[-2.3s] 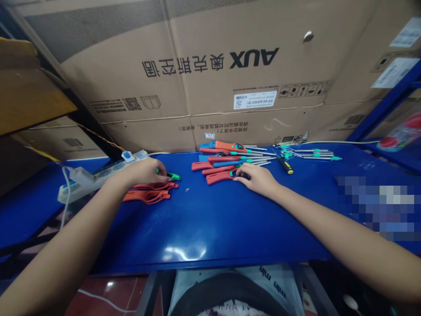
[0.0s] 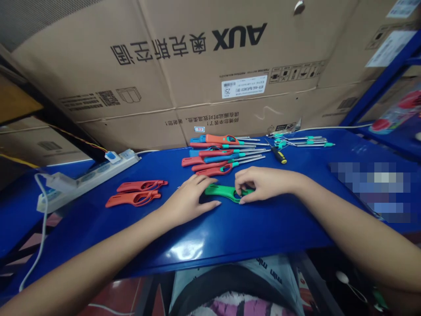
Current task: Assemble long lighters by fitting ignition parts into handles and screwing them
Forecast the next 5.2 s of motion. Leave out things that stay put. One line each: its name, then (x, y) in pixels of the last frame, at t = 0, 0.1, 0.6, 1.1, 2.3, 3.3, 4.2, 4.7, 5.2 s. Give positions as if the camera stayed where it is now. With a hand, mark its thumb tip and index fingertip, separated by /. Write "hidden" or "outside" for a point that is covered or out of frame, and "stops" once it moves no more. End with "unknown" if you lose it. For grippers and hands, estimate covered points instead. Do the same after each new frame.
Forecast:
green lighter handle half: (224, 193) (222, 196) (225, 190) (230, 206) (222, 198) hidden (218, 195) stops
green lighter handle half: hidden hidden (224, 183) (222, 185) (213, 182) stops
left hand: (219, 204)/(221, 184) (214, 202)/(216, 187) (211, 199)/(212, 181) (211, 195)/(213, 189) (208, 204)/(209, 197) unknown
right hand: (241, 203)/(242, 198) (240, 204)/(244, 200) (241, 180)/(246, 184) (240, 186)/(251, 187) (297, 150)/(298, 142) (298, 141)/(299, 139) (293, 136)/(293, 138) (294, 133)/(293, 137) (294, 139)/(293, 140)

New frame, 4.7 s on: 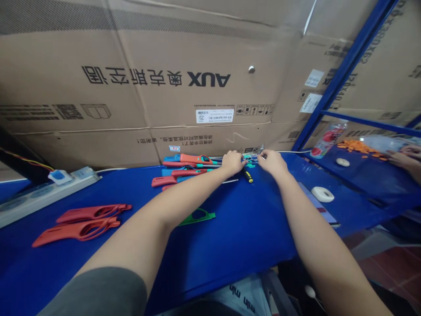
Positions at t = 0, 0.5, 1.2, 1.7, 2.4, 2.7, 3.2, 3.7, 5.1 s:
metal nozzle tube with ignition wires: hidden hidden (255, 152) (224, 179) (210, 175) (210, 178) (212, 183) (213, 179) (213, 180)
red long lighter: hidden hidden hidden (190, 192) (188, 178) (187, 181) (188, 187) (190, 181) (186, 195)
right hand: (258, 157)/(258, 160) (259, 161)/(258, 162) (257, 152)/(258, 156) (225, 184)/(233, 182) (214, 177)/(211, 178) (213, 180)/(213, 180) (214, 184)/(215, 184) (216, 181)/(213, 177) (215, 183)/(218, 183)

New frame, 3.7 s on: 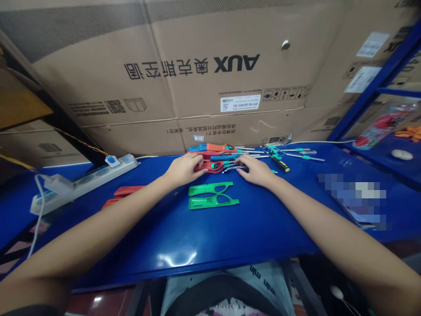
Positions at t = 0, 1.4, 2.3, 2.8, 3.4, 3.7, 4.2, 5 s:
metal nozzle tube with ignition wires: (236, 168) (236, 168) (241, 157) (227, 173) (231, 191) (235, 197) (237, 203) (235, 204)
red long lighter: (214, 168) (211, 180) stops
left hand: (207, 169)/(200, 168) (207, 182)/(204, 170) (199, 183)/(201, 172) (201, 188)/(194, 180) (207, 196)/(207, 196) (210, 202)/(216, 200) stops
right hand: (239, 170)/(235, 166) (238, 171)/(241, 171) (243, 162)/(236, 162) (230, 178)/(232, 176) (236, 194)/(235, 193) (240, 197)/(241, 198) (246, 204)/(246, 206) (243, 202)/(248, 207)

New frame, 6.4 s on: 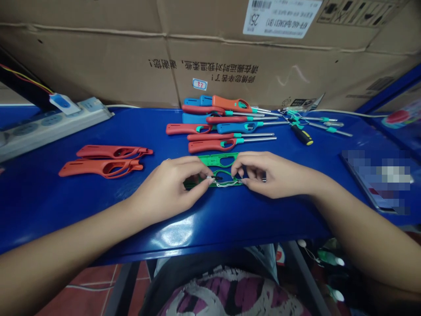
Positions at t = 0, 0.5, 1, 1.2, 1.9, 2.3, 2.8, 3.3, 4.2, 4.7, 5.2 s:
metal nozzle tube with ignition wires: (241, 182) (239, 182) (238, 183) (239, 182) (234, 179) (229, 181) (229, 181) (233, 182) (235, 179) stops
left hand: (210, 180)/(212, 182) (216, 185)/(215, 185) (213, 178)/(213, 180) (213, 179)/(212, 181) (206, 176)/(208, 177) (204, 178)/(204, 180) (202, 187)/(208, 176) (204, 186)/(224, 181) (209, 187)/(223, 183) (205, 187)/(222, 183) (202, 191)/(218, 182)
right hand: (248, 182)/(234, 181) (243, 187)/(235, 183) (240, 189)/(237, 184) (238, 188)/(236, 185) (240, 179)/(238, 182) (242, 189)/(232, 187) (234, 183)/(236, 183) (236, 182)/(232, 182) (237, 177)/(233, 181) (239, 185)/(235, 185) (236, 183)/(233, 183)

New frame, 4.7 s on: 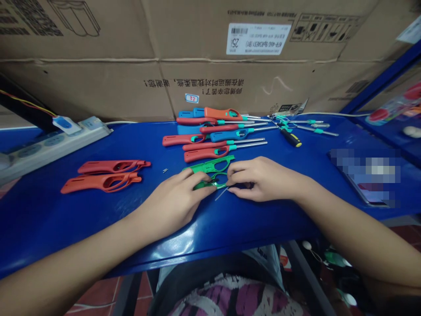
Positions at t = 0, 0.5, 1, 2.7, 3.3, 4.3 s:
green lighter handle half: (210, 183) (215, 181) (214, 181) (216, 184) (214, 186) (210, 192)
metal nozzle tube with ignition wires: (228, 185) (228, 184) (274, 166) (257, 179) stops
small teal trigger piece: hidden hidden hidden hidden (274, 141) (255, 157)
left hand: (201, 194)/(218, 189) (198, 199)/(214, 188) (202, 197)/(214, 187) (204, 196)/(214, 190) (209, 194)/(213, 183) (209, 198)/(216, 183)
right hand: (233, 190)/(230, 191) (230, 188)/(228, 188) (225, 184)/(221, 181) unknown

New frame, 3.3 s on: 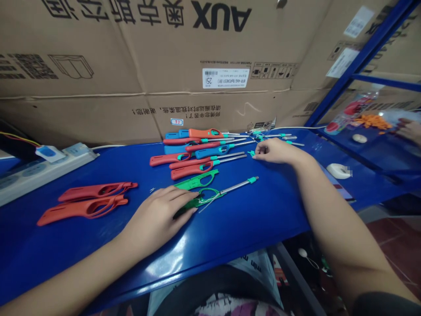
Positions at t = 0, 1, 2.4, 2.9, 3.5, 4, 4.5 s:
green lighter handle half: (200, 200) (196, 206) (193, 207) (193, 207) (192, 207) (193, 207) (197, 204)
small teal trigger piece: (252, 154) (236, 169) (206, 200) stops
right hand: (254, 159)/(258, 158) (240, 173)/(244, 173) (215, 200)/(216, 204) (214, 199)/(214, 204) (215, 201)/(217, 204) (216, 201)/(219, 204) (218, 200)/(218, 203)

